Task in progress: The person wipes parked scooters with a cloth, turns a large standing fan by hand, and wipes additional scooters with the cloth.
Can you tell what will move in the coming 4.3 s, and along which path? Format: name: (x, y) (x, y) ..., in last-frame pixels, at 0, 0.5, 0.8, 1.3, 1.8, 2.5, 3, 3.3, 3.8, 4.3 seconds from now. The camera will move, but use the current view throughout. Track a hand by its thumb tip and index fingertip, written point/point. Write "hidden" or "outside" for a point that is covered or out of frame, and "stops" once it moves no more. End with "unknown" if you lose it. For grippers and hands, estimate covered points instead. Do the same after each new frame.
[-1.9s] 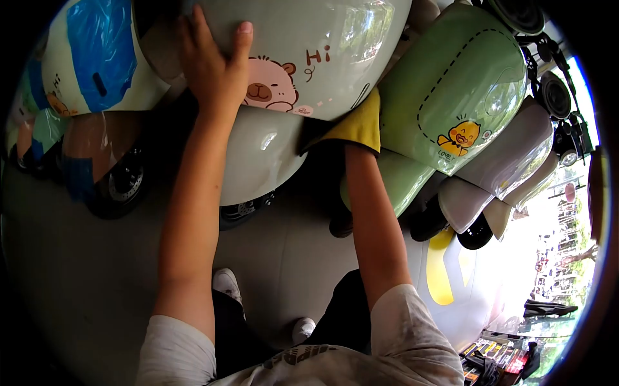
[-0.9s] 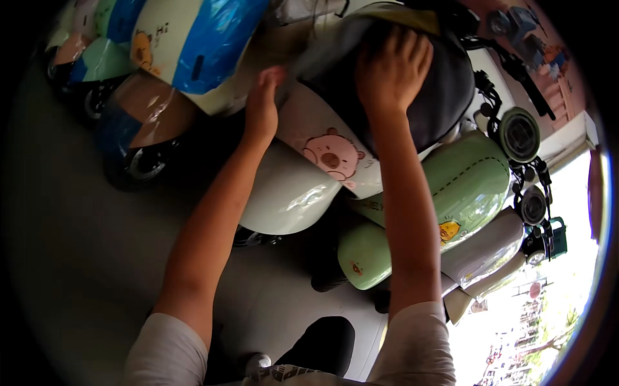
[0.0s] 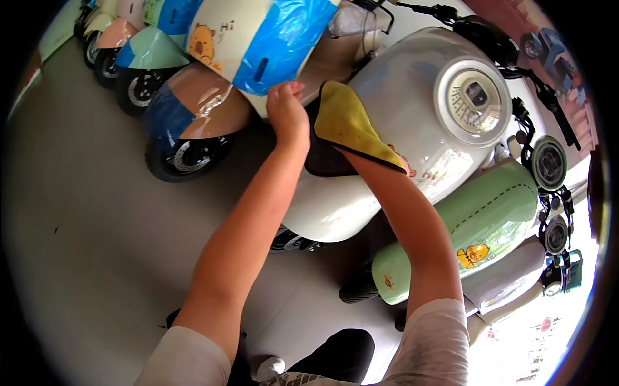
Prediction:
yellow and gray cleaning cloth: (348, 130) (440, 127) (469, 144) (477, 132) outside outside outside outside outside outside
left hand: (284, 84)/(293, 82) (373, 112)/(347, 95) (386, 135)/(346, 97) (385, 136)/(347, 98) (174, 196)/(190, 206) outside outside stops
right hand: (328, 108)/(330, 101) (445, 105)/(450, 93) (456, 148)/(494, 129) (465, 136)/(502, 107) unknown

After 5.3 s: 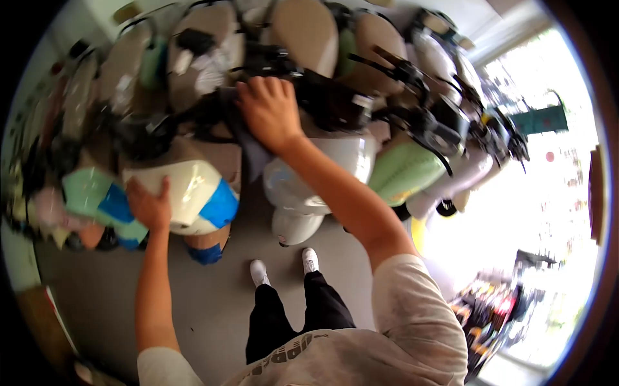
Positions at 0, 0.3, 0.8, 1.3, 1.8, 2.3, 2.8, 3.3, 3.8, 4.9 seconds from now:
yellow and gray cleaning cloth: (247, 130) (246, 143) (237, 141) (238, 160) (268, 132) (225, 168) (154, 217) (133, 282) (128, 269) (144, 204)
left hand: (165, 179)/(130, 178) (163, 177)/(130, 177) (160, 173)/(131, 175) (157, 191)/(128, 189) (165, 181)/(129, 184) (157, 185)/(129, 184) (194, 296)/(194, 293) (138, 282)/(130, 277) (117, 271)/(117, 267) (144, 181)/(119, 185)
right hand: (239, 101)/(243, 86) (220, 111)/(233, 103) (220, 107)/(230, 100) (221, 123)/(226, 111) (264, 90)/(266, 82) (208, 132)/(226, 92) (139, 205)/(136, 191) (121, 277)/(119, 268) (109, 247)/(104, 231) (166, 143)/(169, 109)

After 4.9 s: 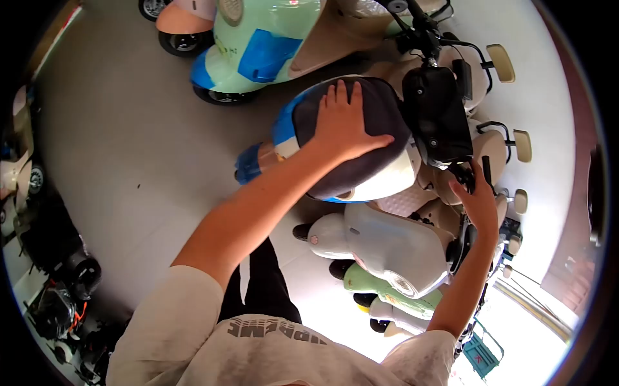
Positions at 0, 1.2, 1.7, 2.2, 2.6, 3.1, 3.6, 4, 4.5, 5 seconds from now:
yellow and gray cleaning cloth: (350, 140) (340, 120) (312, 127) (293, 147) (294, 168) (289, 177) (285, 158) (279, 167) (262, 168) (270, 174)
left hand: (387, 138)/(351, 81) (368, 107)/(336, 72) (316, 102)/(300, 86) (296, 131)/(283, 119) (295, 155)/(282, 149) (289, 147)/(292, 142) (278, 137)/(282, 132) (275, 157)/(266, 151) (262, 162)/(257, 151) (283, 186)/(275, 158)
right hand: (454, 183)/(472, 162) (469, 231)/(476, 195) (463, 218)/(477, 196) (461, 216)/(478, 197) (462, 215)/(479, 196) (464, 214)/(478, 198) (468, 218)/(481, 198) (470, 216)/(480, 198) (480, 213)/(479, 204) (480, 211)/(481, 202)

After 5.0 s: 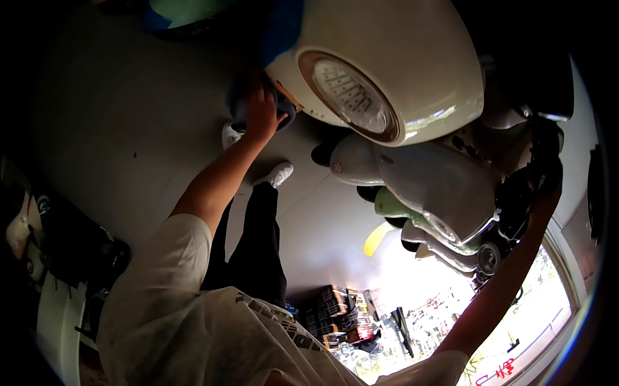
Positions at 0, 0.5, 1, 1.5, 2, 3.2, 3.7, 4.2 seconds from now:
yellow and gray cleaning cloth: (266, 104) (272, 110) (261, 106) (273, 115) (275, 113) (278, 113) (260, 104) (265, 106)
left hand: (287, 115)/(268, 82) (284, 112)/(255, 76) (267, 104)/(233, 74) (286, 113)/(266, 70) (302, 107)/(264, 86) (292, 103)/(268, 68) (270, 84)/(246, 53) (258, 105)/(240, 86)
right hand: (544, 168)/(545, 156) (535, 186)/(552, 175) (251, 158)/(257, 155) (256, 186)/(259, 183) (260, 183)/(262, 181) (278, 219)/(277, 219) (284, 183)/(284, 182) (263, 159)/(264, 157)

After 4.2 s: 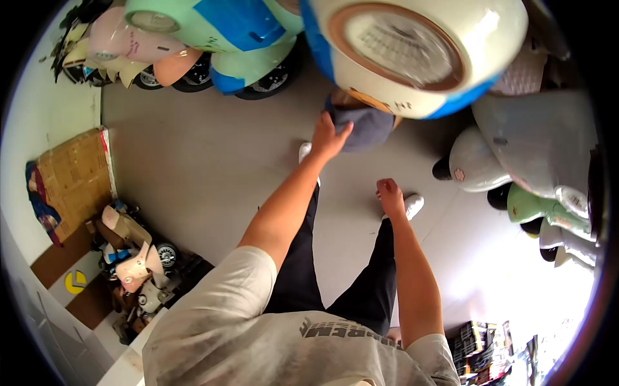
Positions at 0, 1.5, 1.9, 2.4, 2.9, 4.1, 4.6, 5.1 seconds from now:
yellow and gray cleaning cloth: (360, 125) (299, 138) (273, 121) (93, 47) outside outside outside outside
left hand: (352, 126)/(330, 114) (271, 160)/(291, 142) (246, 117)/(242, 117) (86, 46)/(84, 46) outside outside outside outside
right hand: (378, 182)/(379, 181) (301, 133)/(288, 128) (306, 136)/(310, 145) (107, 53)/(108, 59) (191, 31)/(197, 28) outside outside unknown

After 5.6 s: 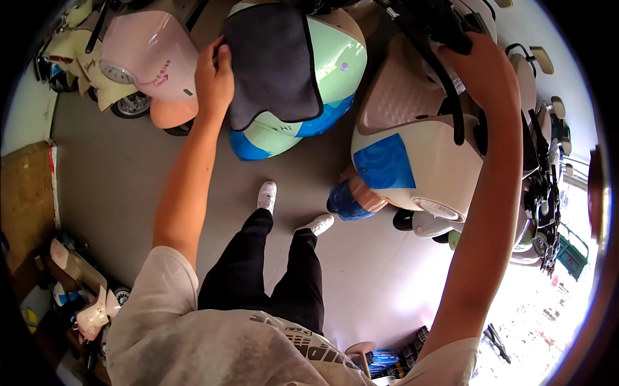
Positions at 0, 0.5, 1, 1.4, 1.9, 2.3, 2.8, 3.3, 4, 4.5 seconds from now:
yellow and gray cleaning cloth: (271, 66) (242, 76) (271, 124) (300, 128) (277, 137) (262, 134) (246, 146) (264, 137) (254, 134) (210, 122)
left hand: (232, 45)/(221, 37) (215, 68)/(225, 62) (305, 122)/(285, 108) (336, 115)/(332, 106) (293, 130)/(291, 120) (252, 119)/(256, 113) (232, 136)/(242, 129) (253, 129)/(261, 119) (246, 120)/(254, 112) (204, 109)/(222, 100)
right hand: (443, 48)/(458, 50) (443, 48)/(460, 54) (446, 49)/(462, 52) (445, 47)/(462, 49) (452, 49)/(466, 44) (473, 55)/(479, 53) (486, 66)/(489, 62) (482, 63)/(492, 65) (490, 70)/(493, 66) (467, 62)/(474, 56)

